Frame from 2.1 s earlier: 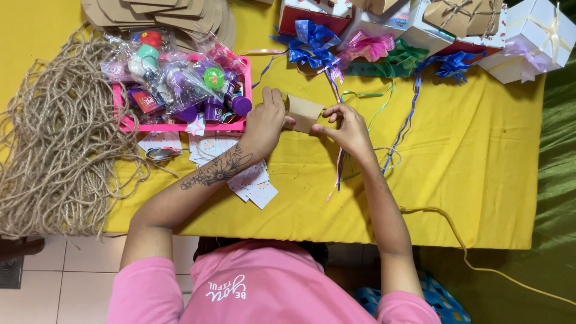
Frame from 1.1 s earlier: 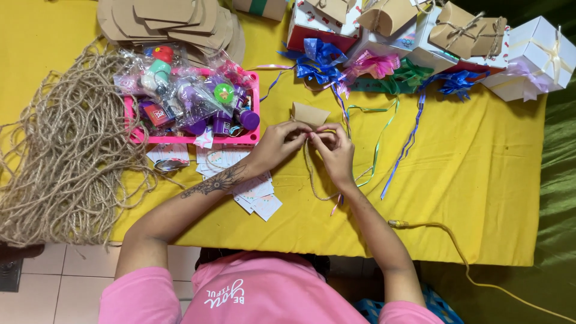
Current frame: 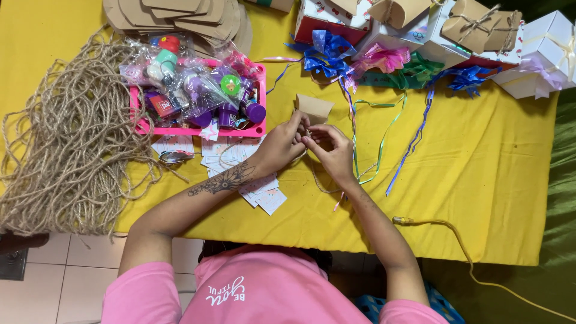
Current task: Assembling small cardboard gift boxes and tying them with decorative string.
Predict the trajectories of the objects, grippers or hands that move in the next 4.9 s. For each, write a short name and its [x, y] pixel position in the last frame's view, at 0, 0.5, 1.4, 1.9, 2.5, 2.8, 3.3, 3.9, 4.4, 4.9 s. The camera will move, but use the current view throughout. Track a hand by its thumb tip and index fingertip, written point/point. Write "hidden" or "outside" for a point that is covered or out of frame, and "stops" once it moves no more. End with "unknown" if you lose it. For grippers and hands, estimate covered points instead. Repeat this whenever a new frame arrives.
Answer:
small kraft pillow box: [314, 109] [309, 112] [312, 107] [314, 106] [317, 110] [319, 117] [324, 119] [324, 120] [320, 120] [320, 123]
piece of jute twine: [308, 144] [311, 123] [313, 114] [314, 101] [315, 103] [320, 112] [326, 113] [324, 117] [318, 115] [317, 117]
left hand: [306, 142]/[307, 126] [300, 117]/[304, 112] [297, 112]/[290, 118] [298, 116]/[294, 120] [299, 113]/[296, 121] [300, 120]/[299, 128] [304, 124]/[309, 125] [308, 138]/[311, 131] [306, 136]/[300, 131] [302, 135]/[302, 130]
right hand: [303, 137]/[309, 127] [319, 128]/[323, 126] [331, 122]/[338, 120] [332, 122]/[332, 116] [338, 119]/[338, 111] [322, 127]/[324, 117] [327, 125]/[327, 123] [330, 138]/[323, 136] [329, 135]/[322, 143] [317, 138]/[316, 145]

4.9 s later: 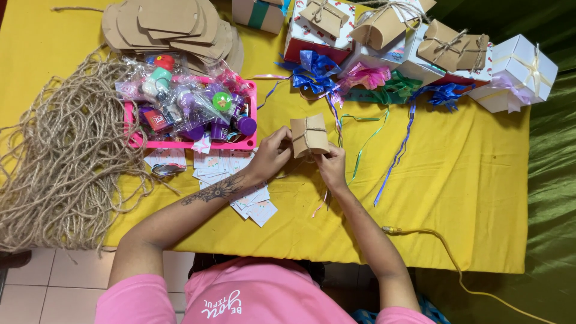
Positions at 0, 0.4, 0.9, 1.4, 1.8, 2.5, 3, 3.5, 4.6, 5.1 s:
piece of jute twine: [306, 131] [307, 135] [310, 136] [316, 139] [307, 131] stops
left hand: [292, 147]/[292, 142] [300, 146]/[298, 139] [297, 142]/[301, 134] [305, 143]/[307, 131] [296, 135]/[292, 133] [293, 132]/[297, 123] [295, 139]/[292, 135] [297, 141]/[292, 139] [305, 152]/[310, 142] [305, 152]/[309, 144]
right hand: [306, 150]/[306, 157] [306, 149]/[308, 150] [329, 140]/[325, 147] [326, 131]/[320, 134] [311, 147]/[326, 121] [309, 149]/[321, 127] [336, 130]/[342, 130] [290, 196]/[291, 179] [311, 152]/[310, 148] [316, 149]/[317, 148]

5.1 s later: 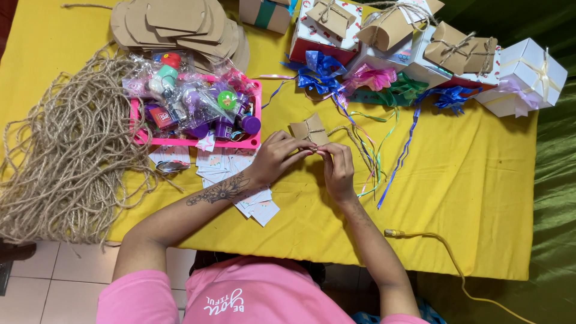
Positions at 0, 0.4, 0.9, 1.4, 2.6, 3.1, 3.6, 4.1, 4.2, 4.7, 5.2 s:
left hand: [308, 153]/[313, 145] [310, 155]/[313, 149] [311, 160]/[311, 158] [308, 151]/[308, 147] [308, 152]/[311, 146] [308, 158]/[311, 153] [308, 152]/[310, 147] [309, 151]/[311, 146] [308, 151]/[310, 146] [310, 155]/[312, 149] [311, 159]/[311, 155]
right hand: [320, 150]/[320, 149] [320, 151]/[321, 153] [318, 151]/[323, 168] [312, 156]/[319, 148] [317, 152]/[316, 151] [317, 155]/[320, 166] [309, 158]/[317, 149] [317, 153]/[317, 150] [317, 153]/[317, 149] [319, 152]/[320, 149] [318, 152]/[321, 155]

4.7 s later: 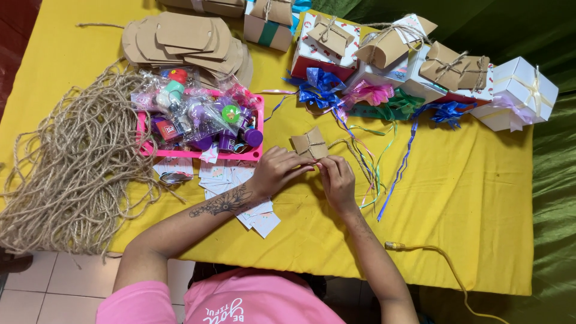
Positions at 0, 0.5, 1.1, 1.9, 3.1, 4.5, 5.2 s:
white printed gift tag: hidden hidden hidden hidden [266, 218] [327, 163] [320, 167]
left hand: [311, 168]/[312, 161] [311, 172]/[312, 167] [310, 168]/[311, 166] [308, 165]/[310, 161] [302, 158]/[300, 156] stops
right hand: [319, 164]/[320, 161] [318, 165]/[321, 167] [316, 165]/[321, 174] [319, 164]/[317, 162] [266, 213]/[269, 200] [329, 167]/[335, 164] [319, 173]/[324, 171]

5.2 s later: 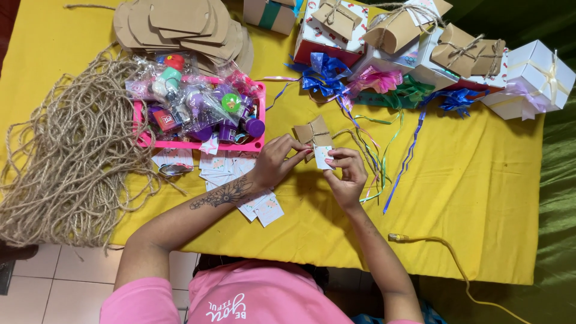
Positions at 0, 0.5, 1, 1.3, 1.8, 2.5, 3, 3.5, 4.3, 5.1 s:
small kraft pillow box: [313, 134] [313, 134] [313, 134] [313, 134] [313, 134] [313, 134] [319, 141] [320, 153] [321, 145] [316, 144]
piece of jute twine: [313, 137] [314, 138] [314, 138] [314, 138] [313, 143] [318, 135] [318, 139] [319, 149] [321, 147] [318, 139]
white printed gift tag: [324, 157] [319, 156] [322, 157] [329, 155] [293, 141] [301, 145] [303, 147] [301, 143] [299, 135] [299, 135]
left hand: [308, 152]/[305, 149] [311, 156]/[310, 153] [323, 182]/[311, 163] [319, 162]/[315, 157] [295, 135]/[291, 134] [300, 151]/[293, 139] [302, 141]/[301, 140] [312, 149]/[315, 151] [310, 154]/[317, 148] [308, 149]/[319, 139]
right hand: [324, 164]/[328, 162] [320, 161]/[322, 154] [325, 163]/[329, 162] [329, 160]/[328, 159] [336, 185]/[336, 183] [343, 141]/[345, 126] [337, 143]/[343, 157] [324, 150]/[343, 164] [319, 155]/[322, 153] [328, 151]/[322, 142]

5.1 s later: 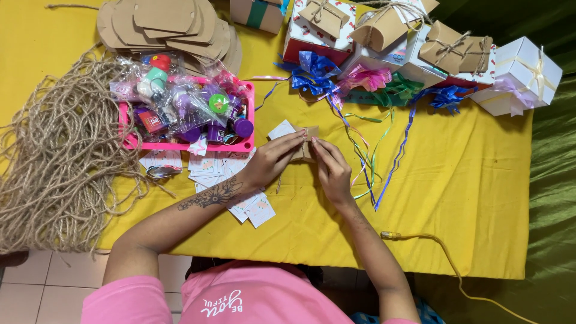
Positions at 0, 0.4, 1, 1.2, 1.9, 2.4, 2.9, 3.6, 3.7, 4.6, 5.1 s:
small kraft pillow box: [304, 144] [306, 154] [306, 151] [307, 154] [307, 161] stops
piece of jute twine: [307, 139] [308, 145] [309, 147] [309, 151] [309, 153] [308, 156] [303, 148] [307, 154] [308, 155] [303, 157] [302, 158]
left hand: [297, 149]/[308, 138] [299, 155]/[310, 148] [300, 156]/[311, 149] [300, 157]/[310, 150] [301, 161]/[308, 159] [302, 160]/[310, 153] [301, 153]/[299, 150] [303, 154]/[307, 147] [302, 155]/[304, 150] [303, 155]/[298, 152] [303, 156]/[297, 152]
right hand: [317, 151]/[311, 142] [317, 154]/[314, 150] [319, 154]/[315, 149] [315, 154]/[316, 150] [314, 154]/[316, 153] [315, 155]/[310, 153] [309, 156]/[307, 154] [317, 155]/[317, 157] [317, 156]/[317, 158] [310, 158]/[308, 157] [314, 158]/[312, 158]

